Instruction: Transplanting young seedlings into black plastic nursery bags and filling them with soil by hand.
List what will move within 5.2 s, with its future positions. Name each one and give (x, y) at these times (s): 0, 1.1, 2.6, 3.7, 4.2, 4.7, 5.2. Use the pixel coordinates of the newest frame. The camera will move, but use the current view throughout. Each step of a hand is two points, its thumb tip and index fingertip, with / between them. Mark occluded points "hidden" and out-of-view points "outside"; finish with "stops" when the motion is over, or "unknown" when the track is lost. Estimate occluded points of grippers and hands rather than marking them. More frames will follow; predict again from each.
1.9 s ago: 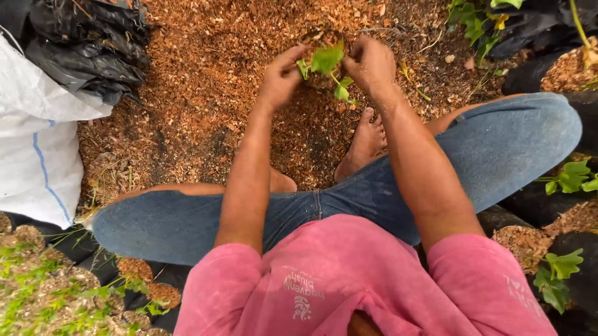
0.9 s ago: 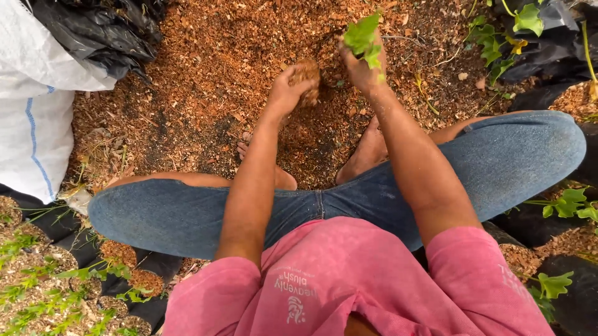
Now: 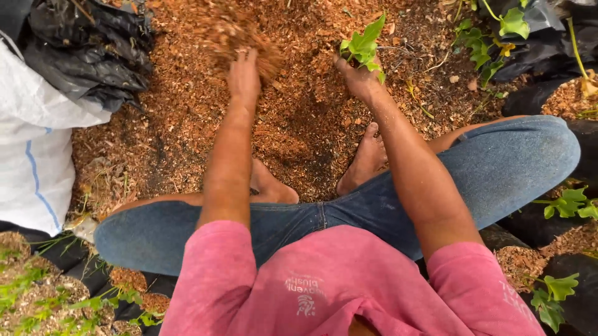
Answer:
leafy seedling in a soil-filled black nursery bag: (357, 56) (331, 81) (338, 72) (543, 97) (483, 305) (463, 277) (457, 245)
left hand: (244, 68)/(256, 58) (321, 80)/(311, 66) (348, 95)/(333, 52) unknown
right hand: (336, 63)/(341, 57) (346, 92)/(349, 41) (369, 79)/(372, 88) outside outside (435, 275)/(434, 274) (503, 222)/(520, 237)

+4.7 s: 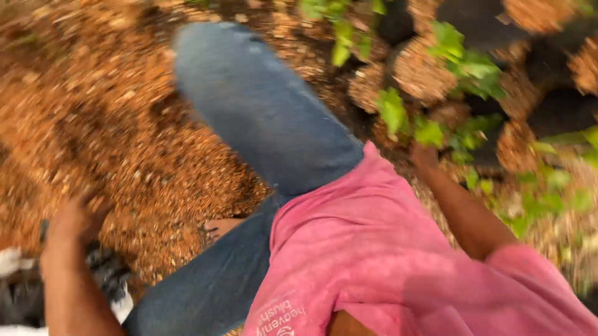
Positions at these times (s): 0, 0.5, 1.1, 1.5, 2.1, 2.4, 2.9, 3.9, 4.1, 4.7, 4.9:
leafy seedling in a soil-filled black nursery bag: (439, 126) (316, 168) stops
crumpled grey-black plastic bag: (16, 269) (16, 269) (16, 269) (16, 269) (16, 269) (22, 265) (3, 208) outside hidden hidden hidden
black plastic nursery bag: hidden (35, 278) (35, 278) (35, 278) (35, 278) (35, 278) (35, 278) (35, 278) (22, 273) (57, 166) (103, 149)
left hand: (111, 206)/(96, 190) (236, 191)/(231, 171) (220, 238)/(222, 237) (211, 154)/(208, 135) (29, 268)/(18, 270) (66, 255)/(36, 262) (43, 209)/(33, 211) (79, 177)/(75, 170) (36, 247)/(19, 253) (51, 179)/(46, 180) (77, 165)/(58, 162)
right hand: (416, 152)/(416, 152) (276, 134)/(297, 127) (186, 95)/(191, 89) unknown

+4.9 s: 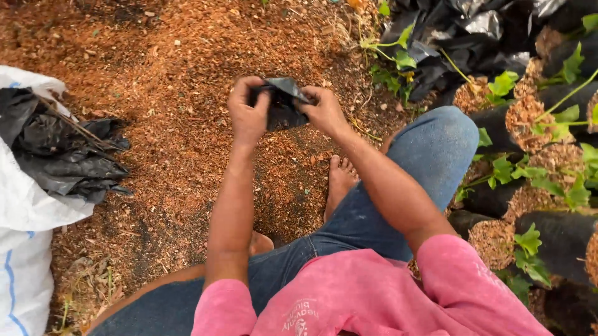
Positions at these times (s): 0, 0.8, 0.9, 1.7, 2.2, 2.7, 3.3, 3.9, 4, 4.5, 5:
black plastic nursery bag: (282, 101) (270, 97) (268, 93) (282, 90) (297, 109) (290, 121) (284, 114) (296, 114) (298, 114) (295, 112) (300, 119)
left hand: (268, 98)/(266, 87) (296, 108)/(301, 100) (295, 107)/(301, 99) (288, 103)/(301, 100) (303, 124)/(305, 106) (285, 133)/(289, 130) (223, 124)/(219, 110) (305, 105)/(290, 111) (294, 106)/(283, 100) (257, 95)/(242, 68) (296, 91)/(278, 91)
right hand: (297, 108)/(295, 94) (280, 114)/(298, 71) (286, 109)/(301, 71) (331, 76)/(334, 67) (320, 80)/(318, 78) (309, 117)/(306, 114) (303, 123)/(298, 99) (316, 127)/(313, 113) (317, 128)/(312, 112) (320, 122)/(307, 107) (321, 121)/(308, 104)

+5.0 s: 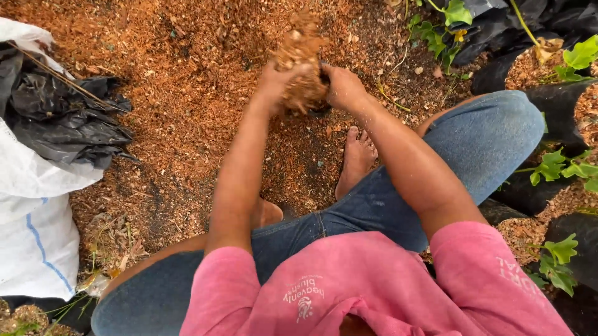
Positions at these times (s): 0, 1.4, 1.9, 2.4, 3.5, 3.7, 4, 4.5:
black plastic nursery bag: (313, 93) (315, 103) (306, 95) (303, 106) (308, 119) (319, 115) (317, 86) (315, 104)
long-stemmed seedling with root ball: (444, 9) (444, 9) (444, 9) hidden hidden hidden hidden outside
left hand: (308, 62)/(287, 58) (261, 64)/(248, 59) (276, 107)/(272, 117) (310, 127)/(305, 121) (314, 121)/(316, 127) (304, 101)/(301, 92) (299, 85)/(301, 92) (267, 96)/(239, 79)
right hand: (338, 93)/(323, 72) (342, 100)/(357, 95) (337, 81)/(341, 82) (326, 95)/(334, 100) (322, 102)/(327, 109) (338, 92)/(346, 94) (333, 95)/(350, 97) outside

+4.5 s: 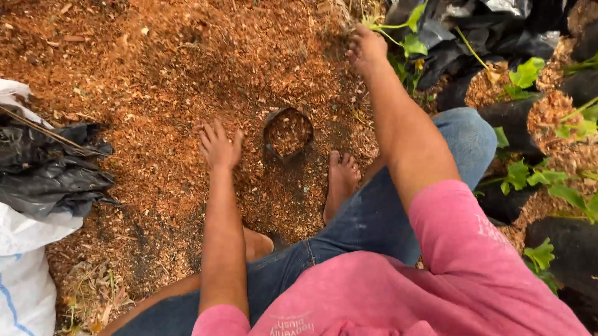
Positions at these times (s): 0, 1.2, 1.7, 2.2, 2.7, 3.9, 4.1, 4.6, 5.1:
long-stemmed seedling with root ball: (389, 28) (250, 115) (252, 102) (256, 102) (250, 101) (282, 115) (285, 119) (296, 103) (288, 111)
small green seedling: hidden (381, 71) (381, 71) (360, 47) (283, 86) (289, 103) (291, 103) (312, 86) (304, 96)
left hand: (241, 126)/(212, 112) (262, 112)/(260, 105) (262, 103)/(260, 96) (269, 109)/(259, 95) (265, 106)/(260, 95) (282, 123)/(281, 107) (284, 127)/(277, 104) (252, 110)/(264, 87) (253, 107)/(274, 99)
right hand: (359, 26)/(364, 28) (394, 72)/(388, 74) (419, 82)/(427, 91) (360, 63)/(363, 60) (292, 108)/(287, 98) (288, 119)/(293, 112) (291, 120)/(294, 117) (296, 99)/(298, 93) (287, 110)/(289, 106)

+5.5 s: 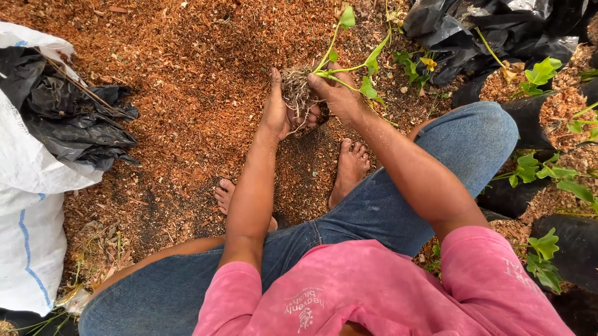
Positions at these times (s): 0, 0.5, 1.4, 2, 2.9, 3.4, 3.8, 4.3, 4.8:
black plastic nursery bag: (310, 114) (310, 109) (299, 112) (305, 106) (302, 109) (299, 109) (302, 109) (301, 114) (298, 118)
long-stemmed seedling with root ball: (317, 72) (340, 60) (311, 83) (308, 114) (311, 106) (306, 102) (308, 98) (308, 99) (303, 99)
small green seedling: (330, 60) (358, 51) (320, 76) hidden hidden hidden hidden hidden hidden
left hand: (272, 70)/(314, 81) (310, 110)/(306, 98) (299, 138)/(295, 117) (303, 121)/(309, 104) (302, 120)/(301, 110) (302, 120)/(305, 105) (310, 122)/(308, 97) (304, 137)/(305, 137) (235, 119)/(213, 102)
right hand: (312, 80)/(313, 76) (337, 62)/(341, 59) (305, 86)/(310, 77) (312, 108)/(315, 109) (316, 128)/(320, 127) (310, 117)/(311, 100) (311, 110)/(314, 96) (314, 111)/(317, 96) (307, 111)/(312, 99)

